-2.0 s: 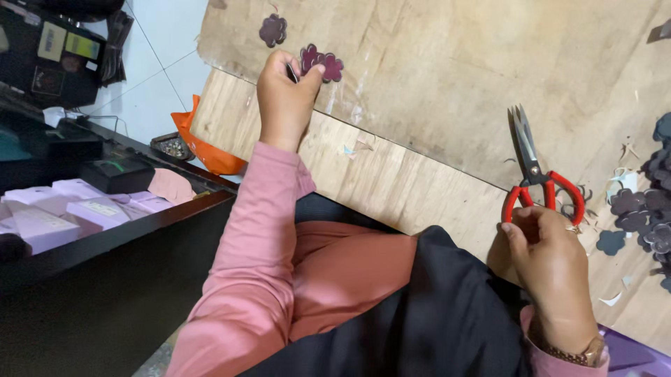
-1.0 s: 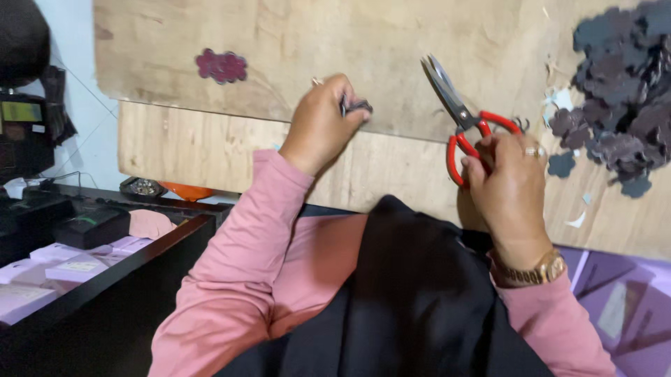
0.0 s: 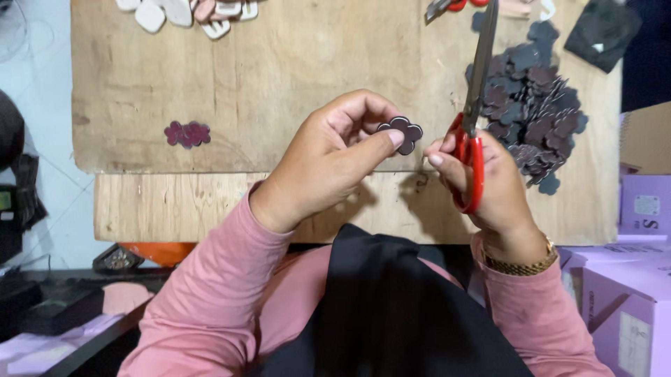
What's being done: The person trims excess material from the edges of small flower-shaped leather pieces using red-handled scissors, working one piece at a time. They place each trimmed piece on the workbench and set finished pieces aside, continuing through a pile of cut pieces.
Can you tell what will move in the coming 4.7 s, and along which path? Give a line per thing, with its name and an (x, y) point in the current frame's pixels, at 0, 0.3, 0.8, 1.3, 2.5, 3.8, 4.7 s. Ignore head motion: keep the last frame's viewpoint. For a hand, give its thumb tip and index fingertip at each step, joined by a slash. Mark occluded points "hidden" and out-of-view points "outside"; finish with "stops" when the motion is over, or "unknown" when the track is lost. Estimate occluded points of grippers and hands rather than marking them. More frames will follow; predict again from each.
red-handled scissors: (471, 120) (495, 120) (482, 119) (479, 114) (459, 142) (445, 153) (440, 153)
dark brown leather flower: (401, 134) (406, 145) (400, 140) (398, 137) (403, 161) (392, 173) (395, 174)
maroon leather flower: (197, 134) (197, 134) (197, 134) (197, 134) (197, 134) (184, 119) (225, 126)
maroon leather flower: (176, 133) (176, 133) (176, 133) (176, 133) (176, 130) (170, 124) (214, 128)
left hand: (397, 140)/(402, 126) (406, 158)/(409, 116) (394, 173)/(388, 135) (391, 149)/(385, 132) (185, 132)/(168, 127) (183, 116)/(173, 114) (226, 131)/(213, 120)
right hand: (435, 156)/(445, 149) (422, 155)/(453, 141) (416, 146)/(447, 136) (416, 146)/(445, 136) (411, 163)/(434, 158) (400, 170)/(420, 165) (404, 177)/(420, 169)

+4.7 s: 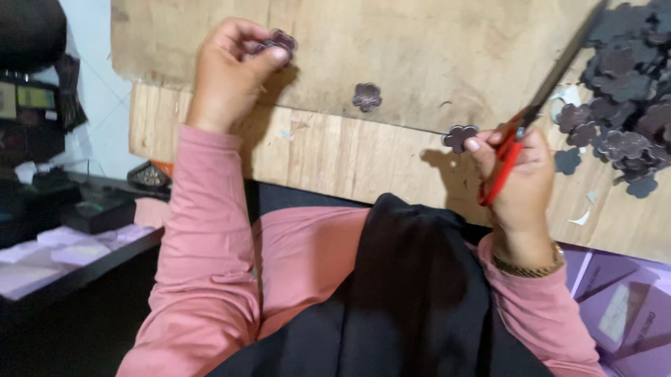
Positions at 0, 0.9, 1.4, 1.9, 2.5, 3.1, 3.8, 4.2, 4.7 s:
red-handled scissors: (523, 121) (508, 127) (504, 129) (537, 127) (565, 99) (633, 68) (580, 135) (577, 73) (639, 53)
dark brown leather flower: (460, 137) (470, 137) (468, 138) (485, 130) (468, 111) (521, 77) (523, 115) (481, 87) (510, 79)
maroon leather flower: (280, 46) outside (635, 231) (635, 231) (635, 231) hidden hidden hidden hidden
maroon leather flower: (268, 46) hidden hidden (357, 141) (357, 141) (357, 141) (357, 141) hidden hidden
left hand: (281, 53)/(268, 36) outside outside (349, 123)/(348, 106) (471, 141)/(480, 103) (402, 82)/(400, 61) (352, 159)/(341, 129) (469, 103)/(467, 73) (495, 93)/(494, 59)
right hand: (470, 143)/(492, 137) (480, 134)/(493, 127) (484, 141)/(496, 139) (498, 132)/(517, 134) (483, 124)/(521, 113) (534, 101)/(590, 84) (533, 127)/(563, 131) (500, 97)/(533, 91) (546, 77)/(590, 64)

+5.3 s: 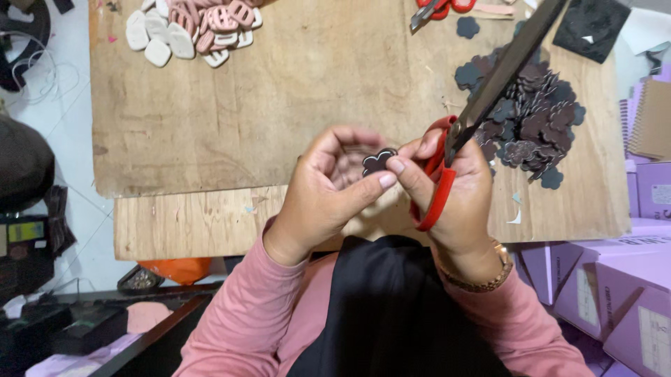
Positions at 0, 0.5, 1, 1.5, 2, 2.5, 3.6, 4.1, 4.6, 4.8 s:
red-handled scissors: (454, 141) (414, 190) (382, 208) (383, 206) (386, 199) (388, 202) (387, 203) (385, 199) (388, 193) (385, 194)
dark brown leather flower: (380, 163) (353, 139) (318, 122) (323, 124) (356, 157) (360, 169) (358, 171) (356, 171) (368, 152) (366, 151)
left hand: (383, 176)/(377, 143) (342, 139)/(346, 129) (315, 129)/(296, 115) (323, 136)/(305, 134) (354, 165)/(349, 147) (364, 174)/(360, 157) (364, 176)/(359, 161) (361, 176)/(356, 157) (359, 164)/(353, 150) (361, 164)/(352, 154)
right hand: (397, 162)/(423, 148) (404, 220)/(387, 182) (385, 240)/(361, 211) (383, 231)/(365, 216) (385, 224)/(368, 204) (387, 225)/(371, 212) (387, 224)/(373, 218) (387, 224)/(378, 223) (384, 215)/(377, 212) (386, 215)/(370, 210)

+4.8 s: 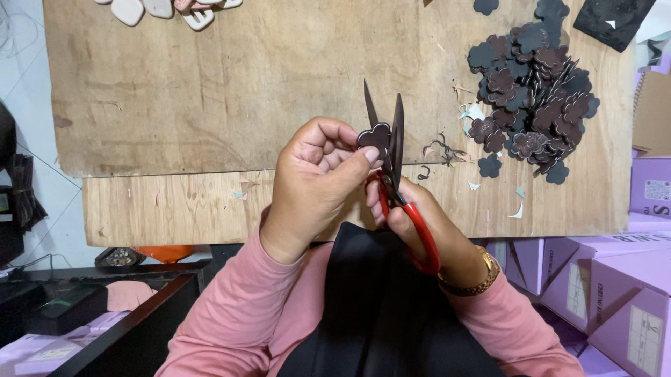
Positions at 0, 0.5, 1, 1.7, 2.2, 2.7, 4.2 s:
left hand: (367, 155)/(357, 143) (367, 153)/(358, 144) (369, 152)/(360, 146) (367, 153)/(359, 144) (364, 155)/(355, 142) (367, 157)/(359, 143) (357, 151)/(341, 123)

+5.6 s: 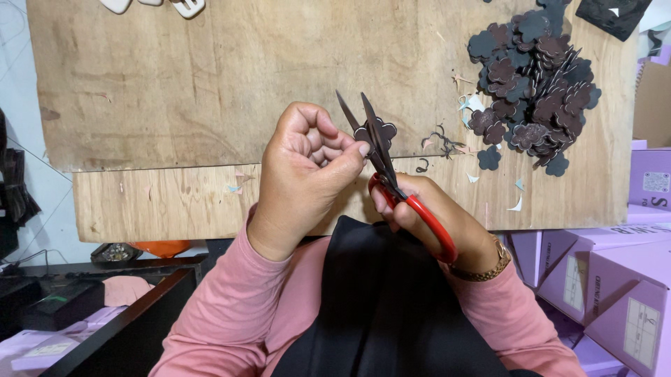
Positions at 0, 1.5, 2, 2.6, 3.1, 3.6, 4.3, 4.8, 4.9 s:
red-handled scissors: (391, 183) (450, 140) (444, 132) (478, 119) (481, 130) (463, 122) (457, 136) (383, 188) (382, 188)
dark brown leather flower: (374, 134) (376, 136) (360, 145) (357, 136) (366, 138) (380, 147) (352, 143) (346, 134) (349, 139)
left hand: (362, 147)/(334, 129) (365, 150)/(355, 143) (357, 145)/(371, 150) (355, 138)/(374, 132) (341, 142)/(376, 120) (340, 152)/(372, 118) (353, 147)/(351, 135) (344, 147)/(331, 112) (347, 148)/(330, 112)
right hand: (401, 210)/(382, 212) (387, 161)/(409, 146) (383, 164)/(403, 146) (416, 132)/(440, 124) (421, 142)/(442, 133) (399, 148)/(425, 136) (415, 165)/(418, 158) (376, 218)/(361, 192) (378, 219)/(361, 194)

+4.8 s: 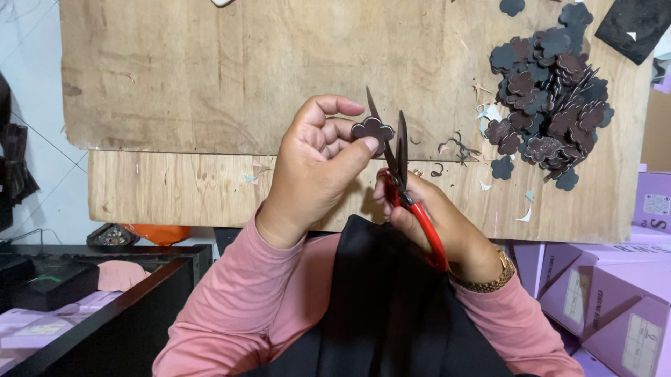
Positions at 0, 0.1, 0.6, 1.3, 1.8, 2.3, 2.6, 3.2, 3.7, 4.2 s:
red-handled scissors: (402, 188) (401, 189) (400, 189) (402, 182) (453, 143) (466, 146) (472, 146) (473, 143) (476, 142) (482, 138)
dark brown leather flower: (372, 132) (375, 137) (375, 144) (376, 129) (282, 90) (294, 95) (302, 100) (321, 143) (242, 86) (190, 101)
left hand: (370, 144)/(359, 110) (372, 146)/(358, 109) (376, 153)/(360, 115) (374, 140)/(365, 108) (275, 101)/(272, 84) (285, 109)/(280, 90) (293, 114)/(288, 93) (312, 150)/(303, 150) (236, 100)/(225, 93) (236, 127)/(216, 112)
right hand: (395, 217)/(377, 192) (397, 218)/(377, 193) (393, 216)/(382, 197) (400, 208)/(384, 194) (454, 158)/(426, 160) (476, 158)/(438, 161) (482, 156)/(441, 163) (480, 153)/(441, 160) (481, 153)/(443, 162) (483, 149)/(447, 159)

